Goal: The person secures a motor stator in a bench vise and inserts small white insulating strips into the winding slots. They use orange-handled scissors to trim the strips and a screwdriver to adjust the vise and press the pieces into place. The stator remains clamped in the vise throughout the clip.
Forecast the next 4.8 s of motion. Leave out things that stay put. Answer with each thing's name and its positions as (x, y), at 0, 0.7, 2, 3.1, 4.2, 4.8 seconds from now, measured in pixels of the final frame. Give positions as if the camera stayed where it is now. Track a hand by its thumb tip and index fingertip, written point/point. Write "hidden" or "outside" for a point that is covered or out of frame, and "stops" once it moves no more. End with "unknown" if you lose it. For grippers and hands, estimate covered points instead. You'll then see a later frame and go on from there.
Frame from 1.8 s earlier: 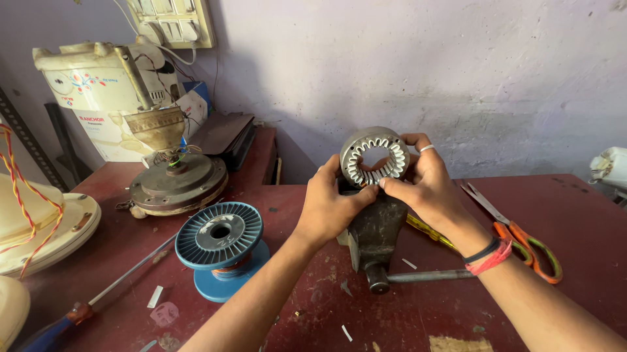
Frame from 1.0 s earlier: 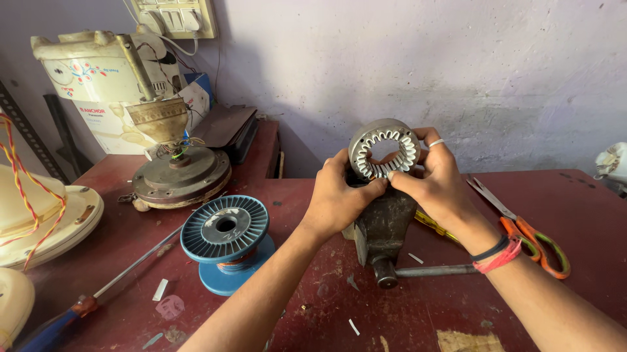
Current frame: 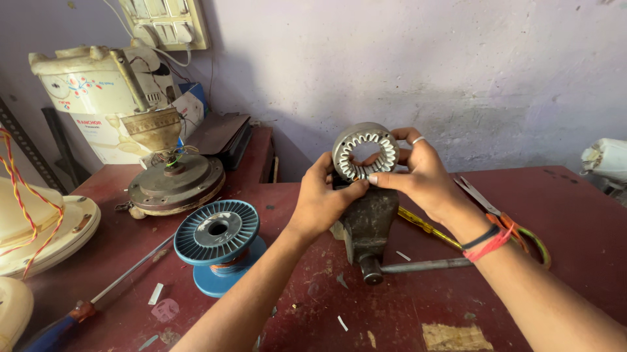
orange-handled scissors: (501, 218) (501, 218) hidden (492, 218) (453, 205) (465, 72)
left hand: (366, 184)/(356, 160) (363, 178)/(365, 161) (281, 263)/(287, 243) (263, 170)/(274, 148) (289, 165)/(304, 133) (305, 182)/(327, 142)
right hand: (377, 178)/(385, 140) (382, 170)/(377, 143) (395, 163)/(384, 143) (495, 237)/(482, 205) (470, 223)/(468, 203) (449, 117)/(452, 88)

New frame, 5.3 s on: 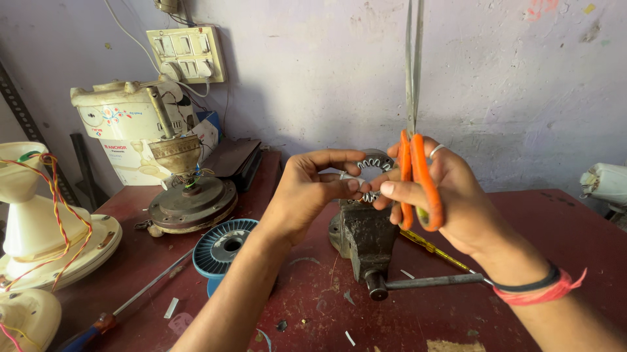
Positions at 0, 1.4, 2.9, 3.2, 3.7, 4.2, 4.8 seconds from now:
orange-handled scissors: (412, 135) (377, 175) (358, 192) (357, 193) (356, 193) stops
white insulating strip: (351, 179) (335, 139) (330, 147) (329, 146) (327, 147) stops
left hand: (355, 186)/(361, 158) (329, 141)/(334, 142) (335, 148)/(335, 143) (334, 148)/(335, 142) (333, 148)/(334, 142) stops
right hand: (394, 185)/(394, 159) (359, 216)/(364, 171) (347, 230)/(350, 211) (345, 231)/(352, 214) (341, 235)/(353, 219) stops

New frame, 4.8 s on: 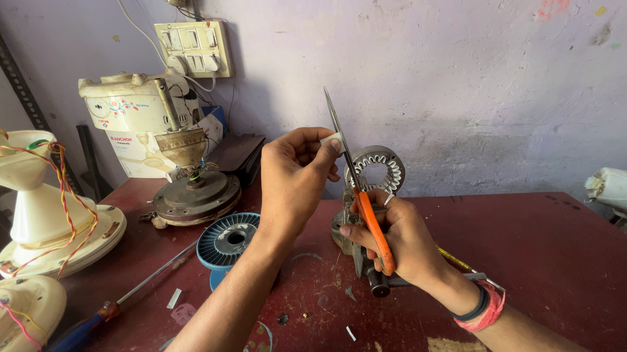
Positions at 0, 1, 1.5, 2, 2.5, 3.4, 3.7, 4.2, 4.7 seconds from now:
orange-handled scissors: (360, 192) (376, 180) (366, 185) (362, 193) (360, 197) (361, 204) stops
white insulating strip: (332, 142) (350, 139) (344, 140) (337, 136) (338, 143) (337, 148) stops
right hand: (345, 232)/(354, 216) (351, 227)/(347, 191) (357, 232)/(347, 201) (351, 233)/(348, 211) (351, 235)/(347, 215) (347, 240)/(351, 225) (346, 242)/(351, 228) (343, 243)/(349, 230) (340, 243)/(348, 232)

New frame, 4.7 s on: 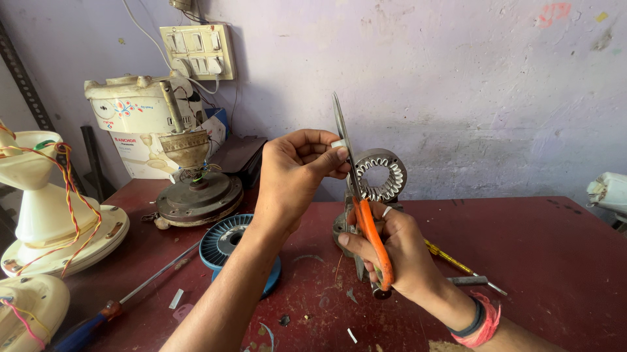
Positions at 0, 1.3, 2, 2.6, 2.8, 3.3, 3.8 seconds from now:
orange-handled scissors: (360, 198) (453, 200) (454, 214) stops
white insulating strip: (339, 145) (332, 145) (349, 159) (366, 172) (372, 164) (376, 165) (391, 165)
left hand: (342, 149)/(342, 145) (338, 149)/(342, 135) (357, 260)/(388, 253) (370, 179)/(368, 162) (375, 170)/(376, 156) (377, 170)/(382, 152) (389, 170)/(390, 151)
right hand: (342, 238)/(350, 228) (455, 219)/(466, 202) (457, 213)/(464, 209) (467, 160)/(471, 160) (442, 145)/(444, 135) (387, 187)/(386, 162) (400, 174)/(398, 160)

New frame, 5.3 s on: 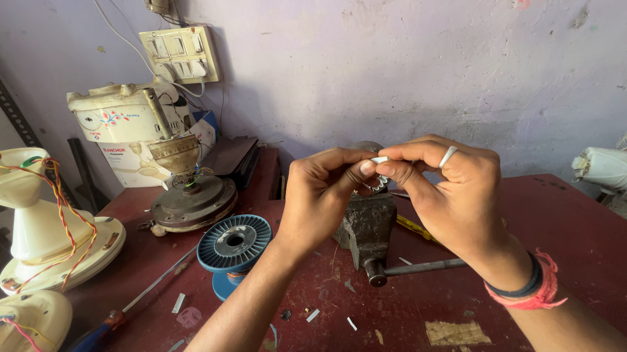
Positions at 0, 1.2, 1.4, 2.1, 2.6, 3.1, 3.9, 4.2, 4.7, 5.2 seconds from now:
white insulating strip: (379, 160) (378, 168) (376, 171) (377, 165) (376, 167) (376, 158) (367, 188) (364, 185) (359, 186) (353, 187)
left hand: (371, 165)/(378, 158) (371, 175)/(374, 168) (371, 177)/(373, 170) (370, 173)/(368, 168) (371, 175)/(369, 174) (366, 165)/(366, 166) (347, 201)/(326, 175) (364, 195)/(341, 155) (357, 192)/(347, 170) (351, 194)/(344, 174)
right hand: (383, 162)/(384, 154) (384, 171)/(380, 167) (384, 174)/(380, 173) (385, 169)/(383, 165) (383, 171)/(379, 169) (387, 171)/(380, 150) (373, 188)/(373, 189) (371, 186)/(371, 188) (365, 186)/(363, 183) (359, 188)/(355, 184)

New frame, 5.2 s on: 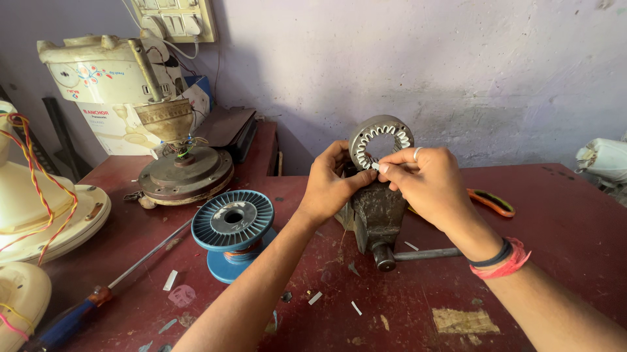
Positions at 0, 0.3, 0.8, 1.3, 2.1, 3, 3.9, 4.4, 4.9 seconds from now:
left hand: (373, 174)/(365, 151) (374, 174)/(364, 151) (372, 175)/(364, 152) (368, 170)/(364, 149) (372, 167)/(368, 148) (372, 172)/(369, 148) (382, 165)/(380, 149) (383, 164)/(379, 151) (387, 165)/(385, 152)
right hand: (384, 168)/(379, 163) (384, 169)/(380, 163) (375, 171)/(377, 166) (372, 166)/(376, 166) (376, 167)/(374, 169) (400, 155)/(394, 152) (436, 125)/(433, 127) (431, 127)/(428, 128) (430, 126)/(428, 129)

